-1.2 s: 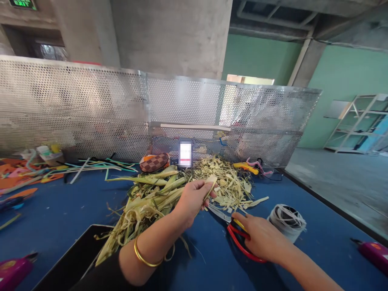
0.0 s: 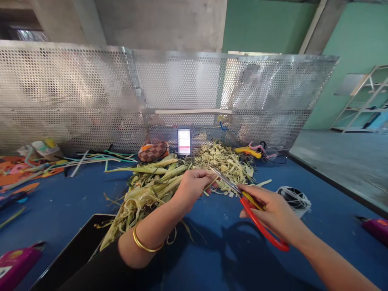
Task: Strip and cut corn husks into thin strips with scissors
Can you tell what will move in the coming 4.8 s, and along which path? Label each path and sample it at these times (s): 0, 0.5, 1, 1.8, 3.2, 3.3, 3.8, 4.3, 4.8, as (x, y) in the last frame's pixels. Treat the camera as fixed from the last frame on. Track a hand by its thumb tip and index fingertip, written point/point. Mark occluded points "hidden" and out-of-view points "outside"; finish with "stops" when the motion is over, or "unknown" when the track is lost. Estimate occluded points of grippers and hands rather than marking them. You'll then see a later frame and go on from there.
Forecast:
red and yellow handled scissors: (249, 204) (248, 204) (246, 201) (238, 221) stops
pale tapered corn husk: (212, 179) (211, 179) (208, 181) (219, 204) (219, 209) (219, 211) (220, 210) (222, 210) (217, 210)
left hand: (217, 175)/(218, 185) (220, 175)/(220, 184) (219, 173)/(219, 178) (219, 171)/(212, 179) (221, 173)/(221, 182) (220, 173)/(221, 181) (221, 174)/(222, 181) (220, 173)/(220, 181) (219, 172)/(218, 181)
right hand: (241, 208)/(233, 188) (238, 208)/(232, 188) (243, 203)/(236, 190) (209, 179)/(217, 178) (220, 176)/(222, 178) (220, 175)/(223, 177) (221, 176)/(224, 180) stops

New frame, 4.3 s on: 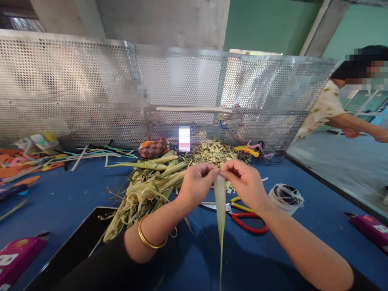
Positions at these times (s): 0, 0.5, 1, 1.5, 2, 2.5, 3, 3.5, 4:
pale tapered corn husk: (221, 204) (216, 204) (215, 201) (215, 202) (210, 201) (218, 196) (214, 194) (215, 188) (215, 183)

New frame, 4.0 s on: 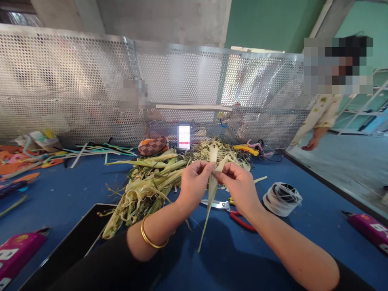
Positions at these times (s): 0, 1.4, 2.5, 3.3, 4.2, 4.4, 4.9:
pale tapered corn husk: (213, 181) (213, 166) (214, 170) (214, 170) (215, 169) (216, 169) (217, 176)

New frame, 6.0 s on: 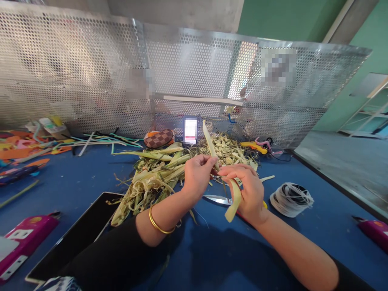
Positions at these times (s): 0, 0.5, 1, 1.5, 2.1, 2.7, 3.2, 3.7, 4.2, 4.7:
pale tapered corn husk: (230, 184) (249, 211) (221, 163) (217, 171) (209, 166) (233, 168) (244, 162) (250, 203) (255, 239) (255, 239)
left hand: (216, 158)/(217, 165) (198, 151)/(199, 155) (226, 165)/(222, 171) (223, 164)/(223, 171) (217, 157)/(217, 166) (236, 168)/(234, 182) (228, 168)/(227, 180) (166, 129)/(167, 139) (176, 159)/(175, 161) (178, 152)/(177, 154)
right hand: (228, 177)/(225, 181) (213, 215)/(217, 215) (219, 170)/(223, 178) (217, 179)/(223, 181) (221, 175)/(220, 168) (234, 161)/(234, 163) (260, 153)/(259, 155) unknown

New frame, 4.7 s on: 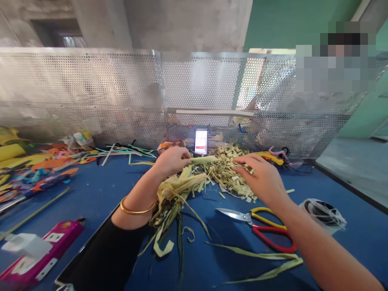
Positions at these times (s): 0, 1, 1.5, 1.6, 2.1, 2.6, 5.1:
long narrow green corn husk: (203, 160) (238, 161) (235, 169) (234, 169) (235, 169) (235, 167) (241, 181)
broad yellow-green corn husk: hidden (184, 172) (184, 172) (184, 172) (189, 163) (181, 138) (194, 162)
left hand: (191, 163)/(190, 164) (183, 140)/(186, 143) unknown
right hand: (234, 167)/(232, 164) (247, 170)/(251, 181) (242, 176)/(243, 184) (242, 176)/(243, 184) (242, 175)/(244, 185) (243, 177)/(242, 181) (243, 192)/(244, 198)

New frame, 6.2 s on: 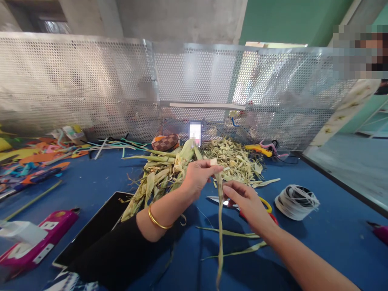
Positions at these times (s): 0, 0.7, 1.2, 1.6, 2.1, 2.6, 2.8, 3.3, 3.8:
red and yellow handled scissors: (238, 206) (238, 206) (238, 206) (238, 206) (238, 206) (248, 208) (245, 207) (243, 196) (247, 192)
long narrow green corn husk: (220, 196) (232, 199) (222, 188) (221, 186) (218, 183) (189, 167) (188, 176) (198, 166) (203, 168)
left hand: (223, 166)/(218, 171) (233, 173)/(227, 180) (223, 169)/(217, 173) (215, 164)/(211, 169) (211, 159)/(207, 164) (193, 148)/(190, 149) (203, 159)/(199, 158) (208, 161)/(205, 162) (213, 165)/(209, 166)
right hand: (221, 188)/(221, 195) (226, 185)/(229, 189) (219, 195)/(225, 198) (222, 196)/(224, 197) (225, 202)/(224, 199) (252, 204)/(245, 198) (259, 212)/(241, 196) (242, 201)/(233, 184) (239, 198)/(232, 187)

